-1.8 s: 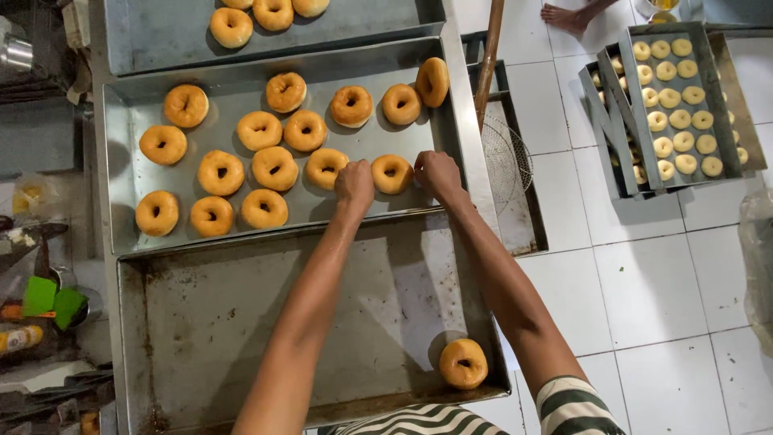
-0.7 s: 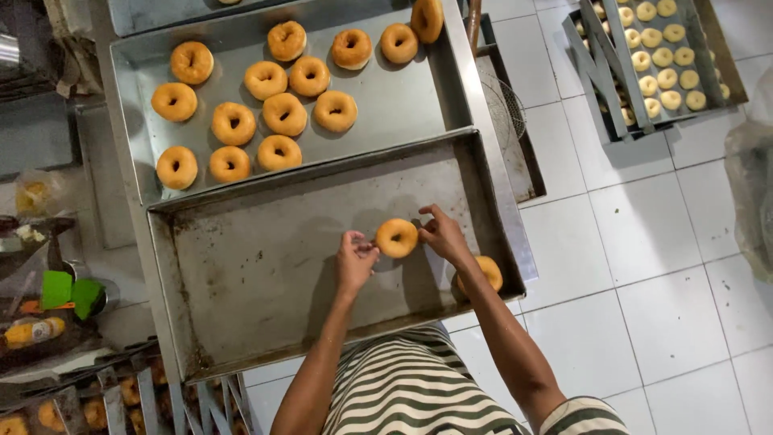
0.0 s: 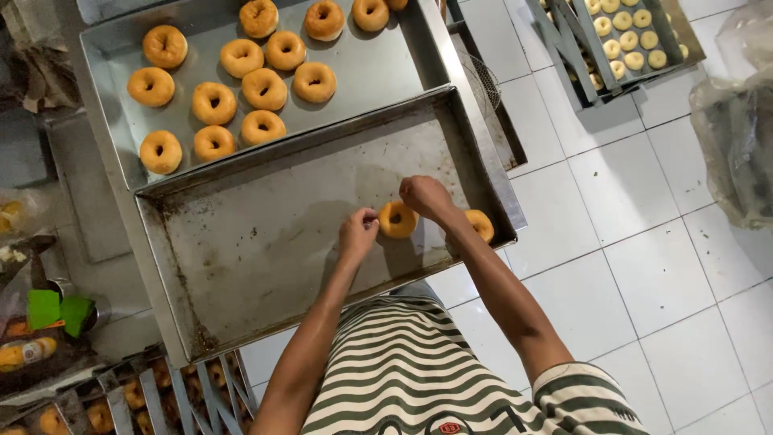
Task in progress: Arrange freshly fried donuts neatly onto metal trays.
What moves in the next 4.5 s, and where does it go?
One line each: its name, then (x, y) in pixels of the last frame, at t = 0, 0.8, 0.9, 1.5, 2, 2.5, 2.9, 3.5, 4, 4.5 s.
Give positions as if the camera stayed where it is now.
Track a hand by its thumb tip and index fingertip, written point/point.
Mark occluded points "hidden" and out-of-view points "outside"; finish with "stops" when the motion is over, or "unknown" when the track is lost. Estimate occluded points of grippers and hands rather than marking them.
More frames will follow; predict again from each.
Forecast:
golden fried donut: (397, 219) (419, 240) stops
golden fried donut: (371, 12) (371, 12) (371, 12) (371, 12) (371, 12) (371, 12) (366, 9) (352, 81) stops
large golden fried donut: (397, 2) (397, 2) (397, 2) (397, 2) (397, 2) (397, 2) (397, 2) outside (378, 34) (391, 72)
left hand: (377, 220)/(374, 213) (399, 238)/(395, 233) (400, 239)/(396, 234) (391, 243)/(386, 239) (378, 229)/(369, 242) (369, 223)/(361, 238) (355, 212)/(352, 230) (352, 204)/(349, 225) (352, 204)/(348, 223) (356, 214)/(352, 231)
right hand: (405, 192)/(407, 192) (427, 214)/(427, 212) (427, 215)/(427, 213) (429, 211)/(424, 207) (392, 180)/(397, 180) (377, 58)/(380, 49) (364, 31)/(369, 12) outside (378, 42)/outside (395, 72)/(390, 43)

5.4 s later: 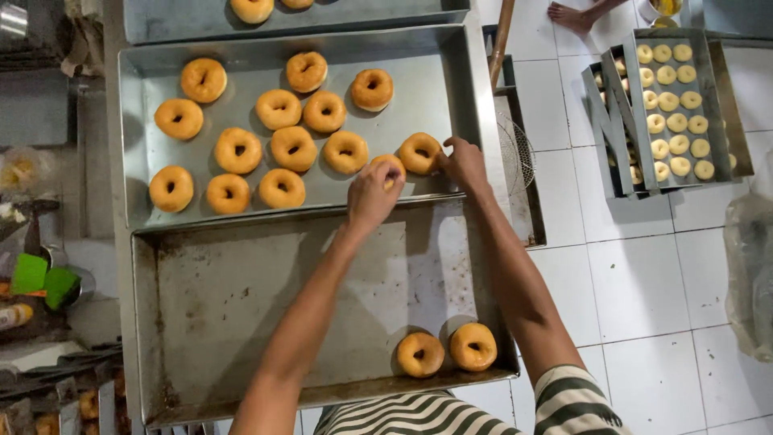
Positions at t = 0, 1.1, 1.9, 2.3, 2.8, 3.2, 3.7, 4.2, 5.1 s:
large golden fried donut: (420, 153) (420, 143) (354, 298) (351, 298) (355, 329) (358, 353) stops
left hand: (402, 176)/(396, 175) (399, 146)/(395, 143) (327, 311)/(321, 309) (327, 279)/(318, 253) (335, 316)/(332, 288) (342, 335)/(340, 305) (340, 339)/(339, 310) (334, 330)/(332, 305) (374, 181)/(362, 173)
right hand: (439, 154)/(446, 147) (448, 144)/(445, 140) (383, 295)/(384, 281) (374, 276)/(369, 265) (370, 315)/(367, 299) (369, 336)/(367, 321) (378, 334)/(372, 322) (382, 327)/(375, 320) (409, 158)/(410, 150)

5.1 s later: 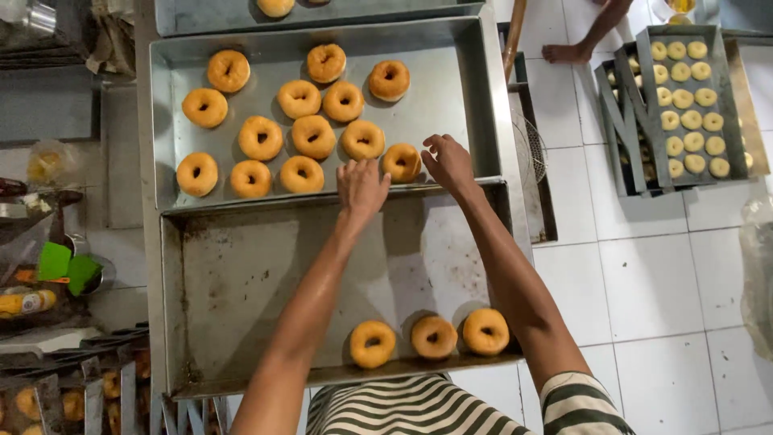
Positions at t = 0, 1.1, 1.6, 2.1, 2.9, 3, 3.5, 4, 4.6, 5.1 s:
golden fried donut: (401, 162) (409, 152) (406, 150) (357, 256) (323, 291) (322, 299) (316, 342) (312, 355) stops
left hand: (390, 175)/(378, 167) (393, 155)/(385, 155) (385, 159)/(380, 152) (336, 262)/(329, 256) (304, 278)/(299, 265) (303, 284)/(298, 272) (301, 324)/(297, 311) (303, 334)/(299, 322) (327, 260)/(318, 261) (341, 206)/(334, 208)
right hand: (424, 153)/(425, 145) (434, 141)/(430, 136) (428, 143)/(423, 138) (380, 247)/(375, 232) (340, 273)/(340, 270) (338, 280)/(339, 277) (334, 325)/(329, 321) (360, 319)/(356, 313) (380, 226)/(394, 233) (371, 139)/(369, 121)

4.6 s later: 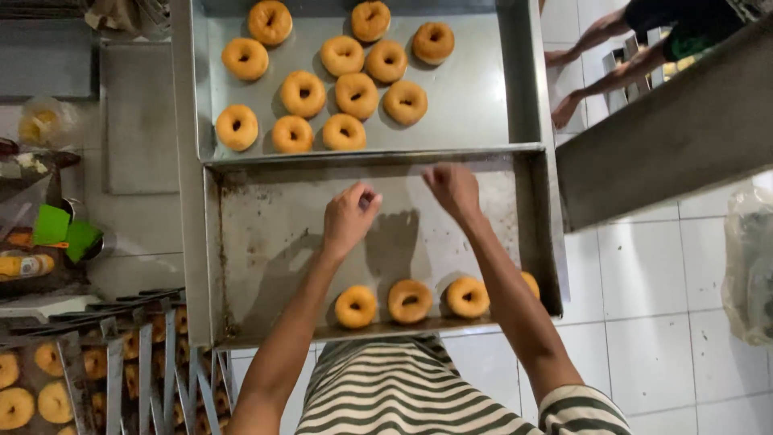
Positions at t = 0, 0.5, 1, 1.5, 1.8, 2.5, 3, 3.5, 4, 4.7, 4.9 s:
golden fried donut: (405, 103) (402, 104) (412, 108) (412, 104) (407, 101) (344, 222) (289, 246) hidden hidden (245, 301) (245, 301)
left hand: (380, 199)/(370, 201) (393, 149)/(384, 152) (399, 116)/(394, 112) (393, 111)/(391, 106) (388, 109)/(384, 96) (299, 241)/(291, 224) (239, 270)/(226, 250) (303, 250)/(299, 225) (265, 292)/(254, 268) (327, 189)/(320, 172) (344, 133)/(339, 123)
right hand: (423, 174)/(435, 182) (412, 94)/(410, 77) (440, 104)/(441, 99) (433, 107)/(428, 99) (428, 110)/(424, 97) (370, 210)/(364, 201) (316, 244)/(307, 219) (331, 248)/(331, 238) (337, 245)/(337, 234) (388, 181)/(388, 175) (390, 142)/(386, 136)

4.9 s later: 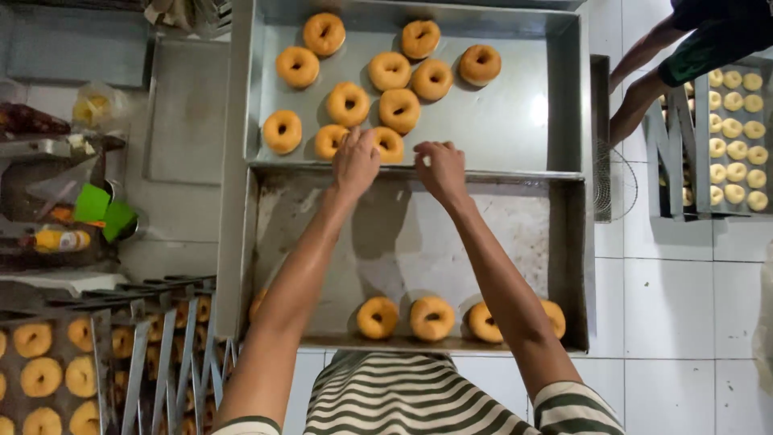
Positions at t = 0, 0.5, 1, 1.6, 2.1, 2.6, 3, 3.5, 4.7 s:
golden fried donut: (384, 146) (381, 137) (365, 149) (334, 254) (333, 260) (325, 302) stops
small golden fried donut: (331, 143) (331, 143) (331, 143) (331, 143) (331, 143) (331, 143) (331, 143) (331, 143) (319, 121)
left hand: (375, 147)/(371, 136) (371, 133)/(365, 121) (355, 152)/(345, 128) (304, 245)/(295, 247) (320, 238)/(318, 237) (312, 275)/(314, 273) (317, 281)/(318, 278) (321, 262)/(317, 259) (318, 132)/(306, 112)
right hand: (420, 159)/(416, 153) (398, 142)/(402, 133) (377, 159)/(385, 134) (358, 229)/(361, 229) (346, 243)/(341, 235) (346, 275)/(346, 271) (375, 285)/(373, 278) (377, 259)/(380, 259) (326, 133)/(333, 110)

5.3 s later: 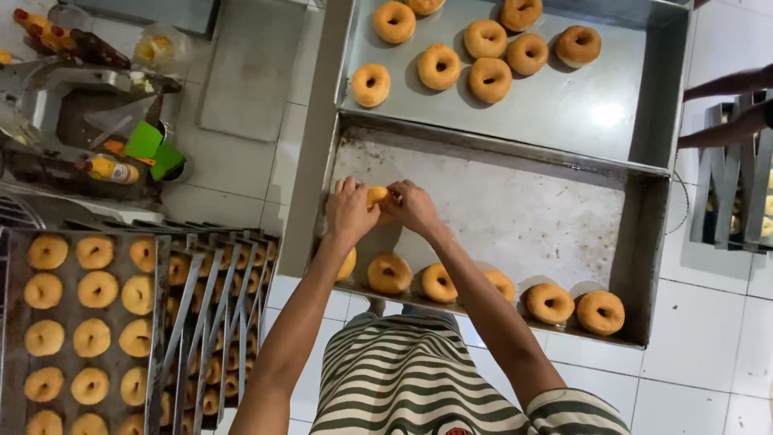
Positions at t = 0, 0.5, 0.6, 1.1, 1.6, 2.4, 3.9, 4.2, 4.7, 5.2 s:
small golden fried donut: (376, 195) (366, 209) (361, 207) (349, 212) stops
golden fried donut: (371, 85) (371, 85) (371, 85) (371, 85) (371, 85) (377, 86) (371, 163) (368, 164) stops
left hand: (375, 203)/(366, 185) (302, 239)/(292, 220) (301, 243)/(290, 224) (312, 233)/(306, 225) (366, 165)/(362, 155) (372, 83)/(363, 74) (354, 180)/(343, 165) (353, 223)/(347, 219) (358, 237)/(354, 231) (392, 228)/(384, 228)
right hand: (388, 203)/(390, 189) (384, 219)/(385, 201) (379, 217)/(380, 199) (383, 210)/(383, 201) (409, 168)/(415, 175) (394, 95)/(397, 81) (399, 169)/(402, 157) (389, 168)/(391, 157) (394, 176)/(393, 164) (463, 208)/(462, 213)

